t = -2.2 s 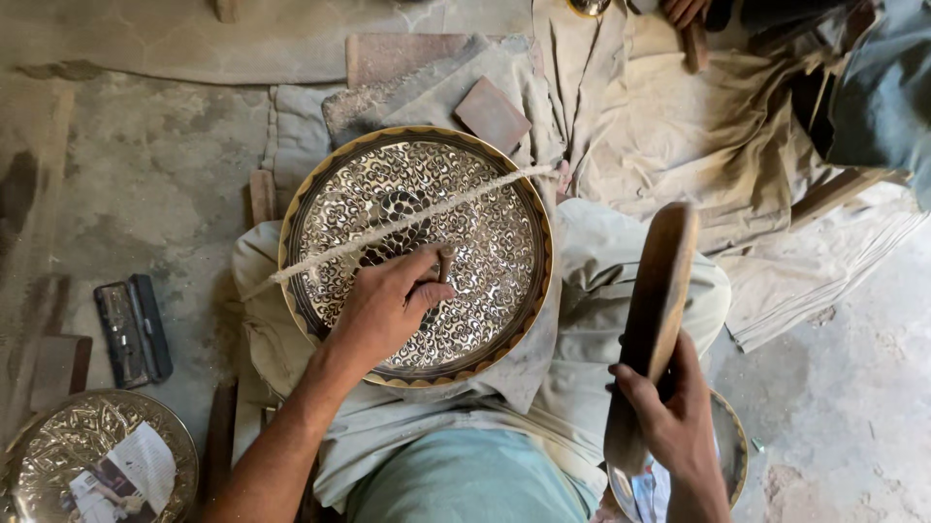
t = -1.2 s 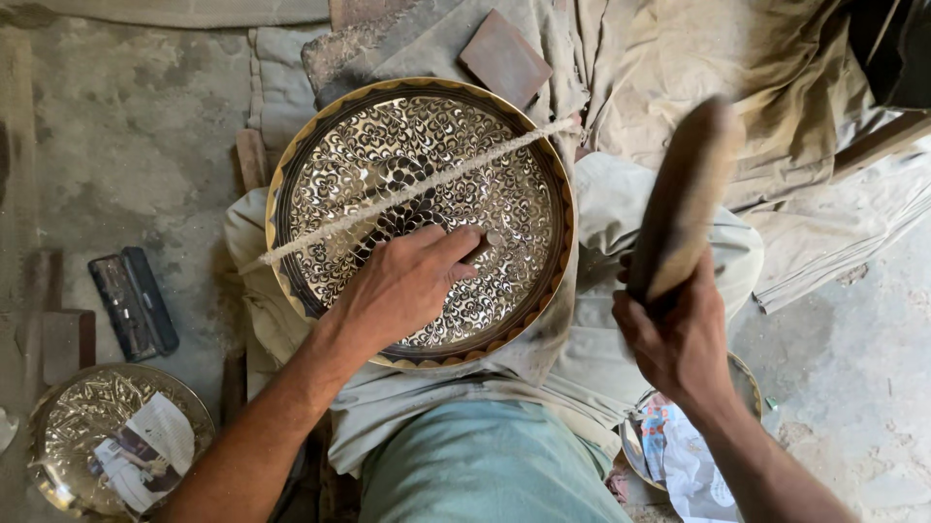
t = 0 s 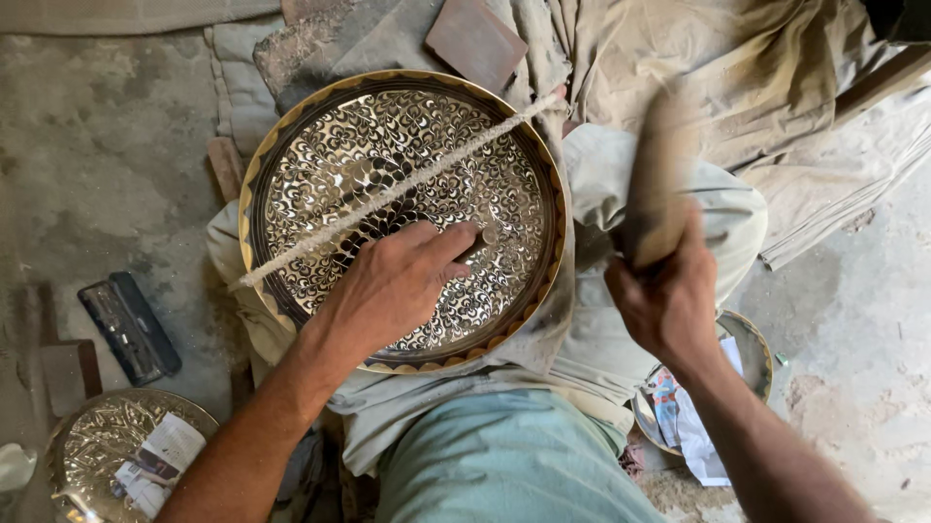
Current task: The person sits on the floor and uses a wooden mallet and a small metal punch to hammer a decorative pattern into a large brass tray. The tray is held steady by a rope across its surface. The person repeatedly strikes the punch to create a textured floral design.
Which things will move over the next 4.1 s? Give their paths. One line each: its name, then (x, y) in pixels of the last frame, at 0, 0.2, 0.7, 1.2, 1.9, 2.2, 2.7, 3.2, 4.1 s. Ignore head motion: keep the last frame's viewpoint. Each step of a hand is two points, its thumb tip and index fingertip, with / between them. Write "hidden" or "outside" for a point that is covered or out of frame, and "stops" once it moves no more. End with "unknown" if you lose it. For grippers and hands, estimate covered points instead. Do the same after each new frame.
wooden mallet: (656, 196) (619, 233) (643, 268) (664, 200) (610, 201) (643, 158) (611, 233) (613, 204) (580, 175)
small metal punch: (477, 241) (476, 243) (467, 252) (436, 235) (437, 235) (438, 234) (436, 237) (433, 237) (411, 232)
left hand: (459, 268)/(471, 234) (458, 270)/(471, 237) (455, 272)/(456, 246) (443, 262)/(438, 228) (444, 260)/(437, 226) (440, 262)/(432, 231) (440, 257)/(436, 226) (437, 261)/(431, 226) (422, 254)/(409, 230)
right hand: (632, 260)/(626, 208) (630, 272)/(622, 221) (648, 276)/(645, 230) (621, 256)/(643, 194) (607, 243)/(612, 188) (614, 247)/(611, 186) (613, 249)/(608, 195) (602, 255)/(610, 201) (598, 222)/(568, 171)

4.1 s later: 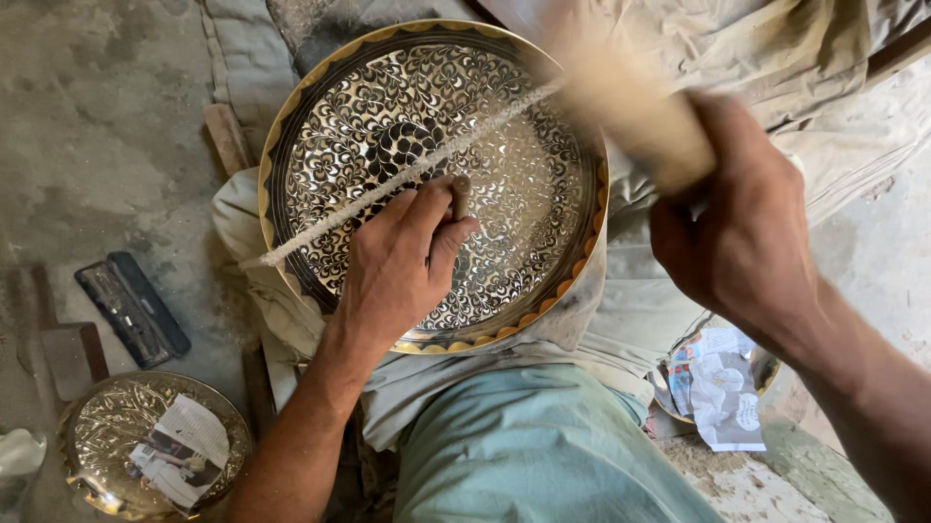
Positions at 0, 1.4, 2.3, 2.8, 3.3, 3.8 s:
wooden mallet: (662, 131) (696, 189) (706, 291) (713, 304) (717, 295) (715, 283)
small metal punch: (460, 199) (460, 199) (222, 319) (322, 331) (311, 378) (402, 306)
large patterned brass tray with scalloped rim: (433, 186) (433, 186) (433, 186) (455, 193) (458, 177) (458, 177)
left hand: (471, 223)/(457, 197) (471, 218)/(463, 190) (262, 315)/(243, 307) (337, 323)/(288, 291) (325, 392)/(307, 358) (443, 320)/(407, 304)
right hand: (676, 184)/(651, 126) (684, 203)/(674, 140) (678, 284)/(713, 255) (681, 300)/(715, 278) (685, 298)/(718, 271) (675, 287)/(708, 258)

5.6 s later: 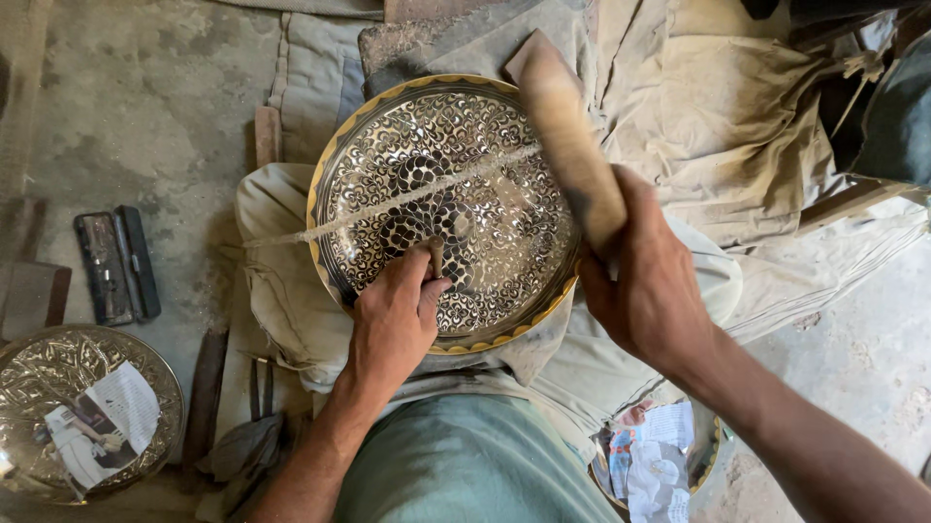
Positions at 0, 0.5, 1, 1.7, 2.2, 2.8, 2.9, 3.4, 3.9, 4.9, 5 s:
wooden mallet: (589, 177) (617, 251) (610, 268) (610, 274) (559, 196) (619, 251) (615, 253) (623, 224) (580, 265) (613, 252) (586, 305)
small metal punch: (436, 259) (440, 262) (441, 258) (439, 263) (414, 256) (440, 251) (451, 254) (451, 254) (453, 256) stops
left hand: (446, 282)/(434, 251) (445, 281)/(438, 251) (438, 281)/(437, 249) (432, 276)/(436, 248) (432, 272)/(411, 245) (440, 276)/(438, 240) (443, 278)/(447, 245) stops
right hand: (595, 249)/(593, 177) (608, 266)/(580, 207) (608, 277)/(593, 204) (617, 276)/(584, 222) (588, 236)/(575, 162) (632, 275)/(615, 207) (618, 282)/(615, 214) (601, 292)/(604, 230) (588, 290)/(604, 241) (583, 309)/(595, 263) (584, 320)/(584, 271)

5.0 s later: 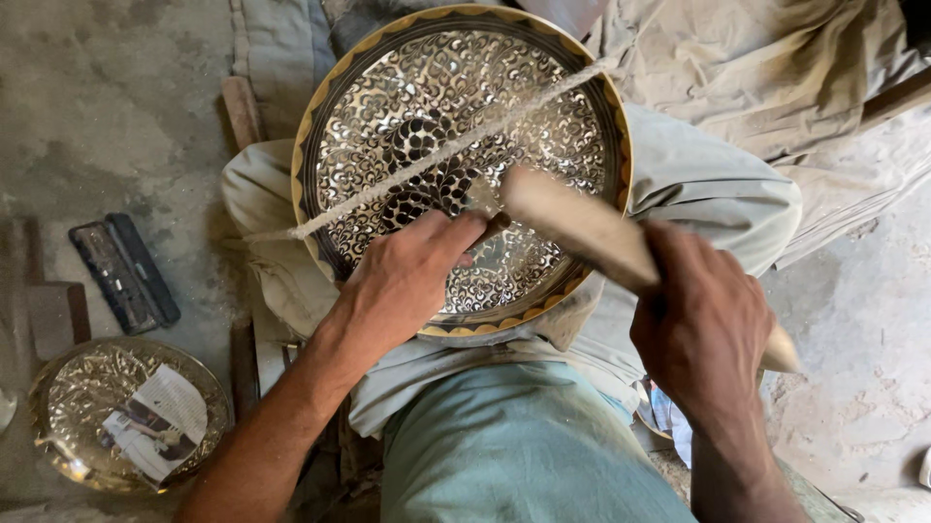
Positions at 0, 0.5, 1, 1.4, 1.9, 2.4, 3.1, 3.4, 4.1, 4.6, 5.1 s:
wooden mallet: (647, 269) (636, 277) (641, 200) (665, 234) (682, 243) (665, 237) (636, 267) (642, 268) (671, 265) (633, 289) (617, 290)
small metal punch: (490, 228) (483, 234) (436, 223) (405, 230) (477, 223) (487, 225) (479, 230) (482, 228) stops
left hand: (458, 252)/(479, 219) (445, 247)/(480, 219) (449, 246)/(430, 218) (435, 243)/(416, 224) (475, 252)/(480, 202) (478, 255)/(484, 213) (476, 255)/(483, 219) (475, 258)/(486, 217) (468, 254)/(487, 223) (466, 251)/(489, 221) (453, 244)/(485, 218)
right hand: (645, 286)/(643, 230) (650, 291)/(641, 239) (660, 236)/(664, 174) (678, 249)/(683, 202) (658, 305)/(704, 220) (647, 298)/(673, 212) (649, 300)/(664, 223) (639, 306)/(665, 234) (641, 330)/(675, 257) (636, 348)/(660, 263) (639, 331)/(654, 254)

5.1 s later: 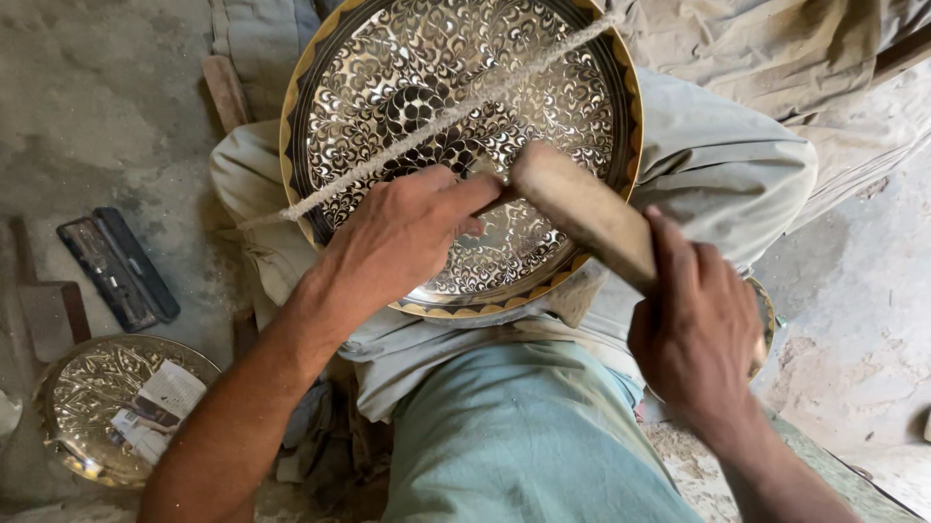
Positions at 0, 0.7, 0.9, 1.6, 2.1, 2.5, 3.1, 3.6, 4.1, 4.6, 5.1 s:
wooden mallet: (637, 254) (663, 196) (686, 186) (661, 216) (718, 192) (710, 211) (633, 255) (652, 257) (764, 148) (703, 186) (739, 262)
small metal punch: (498, 198) (447, 178) (480, 176) (501, 191) (499, 197) (505, 197) (504, 197) (511, 195) (490, 164) (504, 168) (286, 278)
left hand: (462, 214)/(495, 185) (467, 200)/(451, 170) (477, 208)/(484, 163) (483, 217)/(495, 181) (470, 216)/(494, 188) (469, 213)/(496, 186) (457, 210)/(496, 185) (455, 202)/(494, 182) (482, 189)/(490, 154) (492, 191)/(501, 160) (341, 284)/(320, 277)
right hand: (661, 297)/(678, 213) (708, 233)/(717, 150) (697, 256)/(725, 173) (646, 276)/(683, 207) (630, 282)/(675, 210) (638, 287)/(673, 223) (645, 299)/(677, 229) (652, 309)/(680, 235) (671, 244)/(730, 175) (697, 243)/(739, 153) (706, 272)/(735, 245)

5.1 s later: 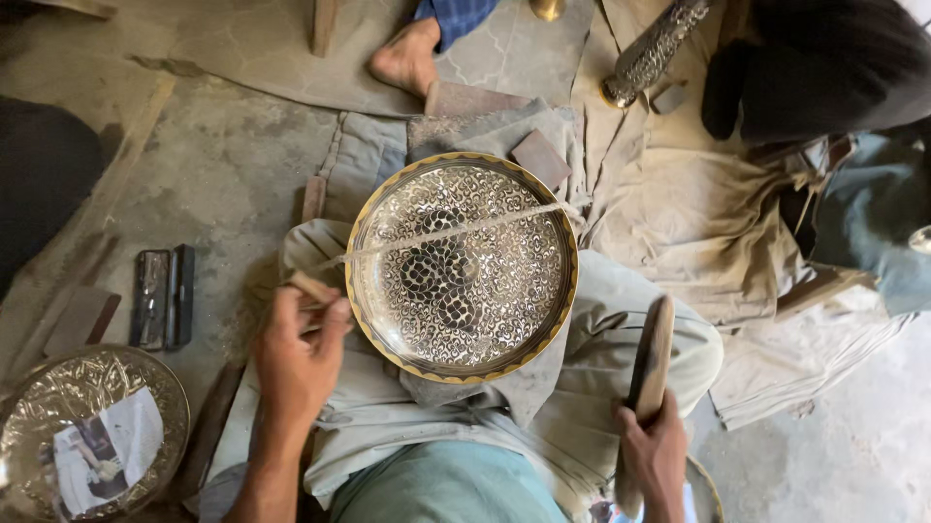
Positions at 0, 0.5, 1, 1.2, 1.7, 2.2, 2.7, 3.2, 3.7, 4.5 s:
wooden mallet: (646, 402) (648, 416) (648, 406) (645, 400) (667, 333) (673, 142) (612, 210) (636, 242) (637, 244) (629, 260)
small metal punch: (313, 288) (332, 274) (338, 313) (352, 301) (484, 240) (500, 241) (501, 242) (500, 253) stops
left hand: (345, 303)/(333, 297) (356, 298)/(347, 276) (366, 334)/(347, 304) (380, 323)/(362, 305) (496, 259)/(487, 243) (504, 259)/(498, 239) (507, 261)/(498, 242) (503, 266)/(498, 245) stops
right hand: (620, 404)/(644, 389) (622, 414)/(639, 406) (621, 408)/(633, 402) (616, 405)/(629, 400) (627, 357)/(650, 337) (640, 210)/(666, 156) (637, 249)/(628, 213) (633, 239)/(631, 204) (636, 257)/(633, 209) (639, 260)/(632, 233)

